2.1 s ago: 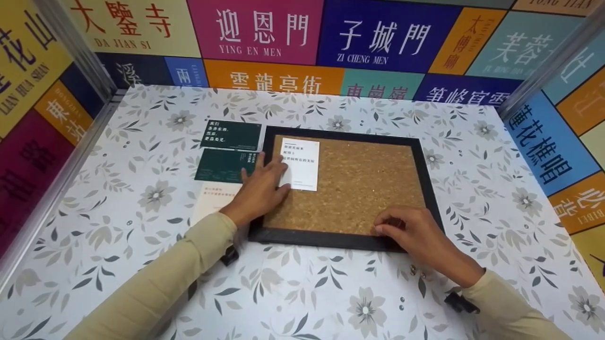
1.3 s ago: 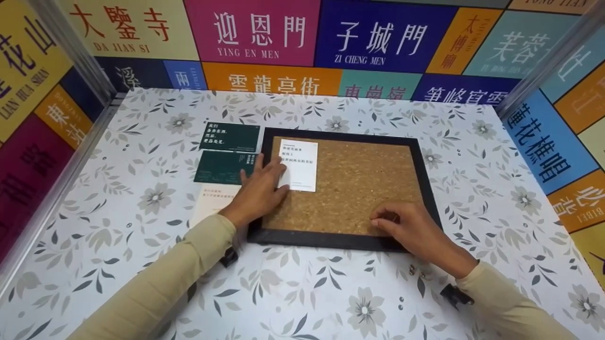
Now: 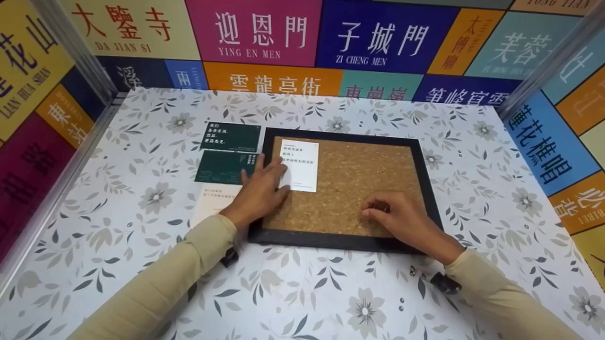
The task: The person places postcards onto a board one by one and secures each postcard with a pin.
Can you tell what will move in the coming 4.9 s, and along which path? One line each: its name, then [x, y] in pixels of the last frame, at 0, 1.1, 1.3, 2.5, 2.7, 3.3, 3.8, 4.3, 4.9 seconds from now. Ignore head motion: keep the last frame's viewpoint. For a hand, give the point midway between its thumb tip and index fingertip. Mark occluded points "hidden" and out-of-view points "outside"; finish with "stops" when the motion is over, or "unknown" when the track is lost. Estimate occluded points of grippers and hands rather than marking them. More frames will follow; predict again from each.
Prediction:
right hand: [368, 209] [359, 195] [357, 193] [355, 178] [352, 176] [345, 172] [343, 170] [341, 169] [337, 167]

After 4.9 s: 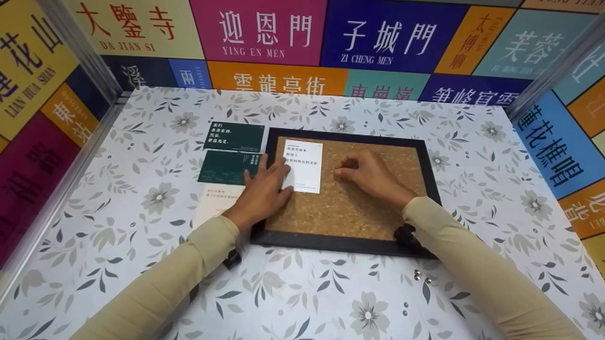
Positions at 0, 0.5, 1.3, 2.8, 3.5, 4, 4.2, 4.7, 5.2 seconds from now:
small metal thumbtack: [335, 170] [334, 167] [330, 157] [321, 145] stops
right hand: [342, 168] [340, 164] [336, 154] [327, 143] stops

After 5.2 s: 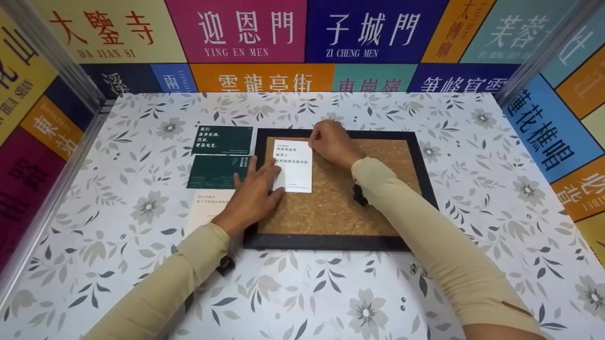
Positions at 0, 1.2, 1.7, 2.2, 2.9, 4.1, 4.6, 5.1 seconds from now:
left hand: [288, 175] [281, 164] [251, 147] [230, 143] [213, 136] stops

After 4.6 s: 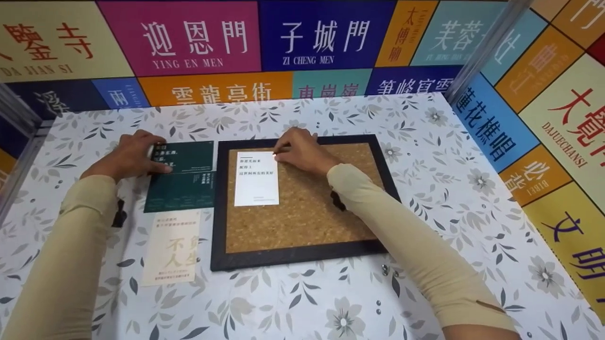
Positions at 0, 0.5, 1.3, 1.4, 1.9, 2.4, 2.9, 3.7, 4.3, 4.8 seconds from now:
dark green postcard with large white text: [182, 156] [180, 157] [161, 145] [160, 144] [166, 141] [201, 157] [231, 174] [264, 201] [276, 215] [280, 221]
left hand: [177, 151] [172, 153] [146, 135] [145, 136] [152, 133] [186, 146] [215, 162] [250, 190] [263, 202] [267, 207]

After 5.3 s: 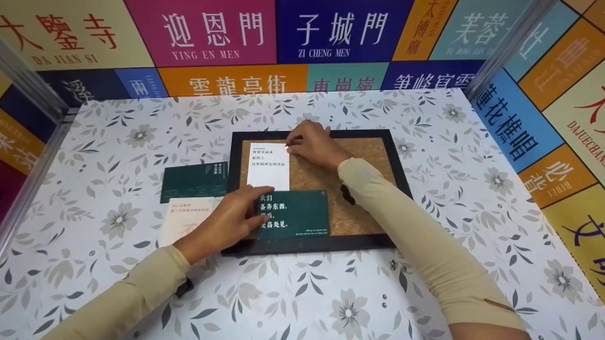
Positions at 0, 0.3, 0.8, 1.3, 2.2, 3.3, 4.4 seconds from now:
left hand: [278, 200] [279, 200] [279, 203] [277, 205] [277, 209] [274, 220] [274, 219]
right hand: [292, 144] [291, 144] [291, 144] [291, 144] [291, 144] [292, 144] [308, 147]

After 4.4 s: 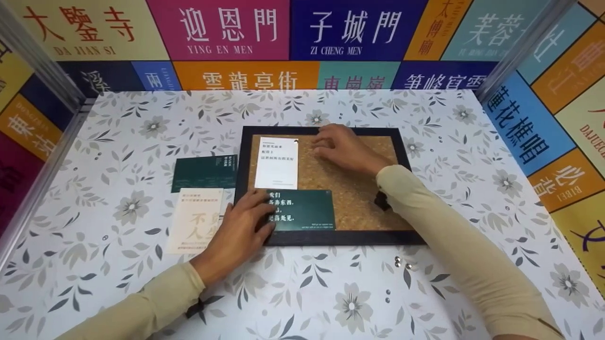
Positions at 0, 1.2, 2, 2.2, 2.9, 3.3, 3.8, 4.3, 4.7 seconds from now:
right hand: [317, 143] [337, 163] [349, 175] [353, 179] [364, 194] [369, 205] [375, 217] [379, 226] [383, 235]

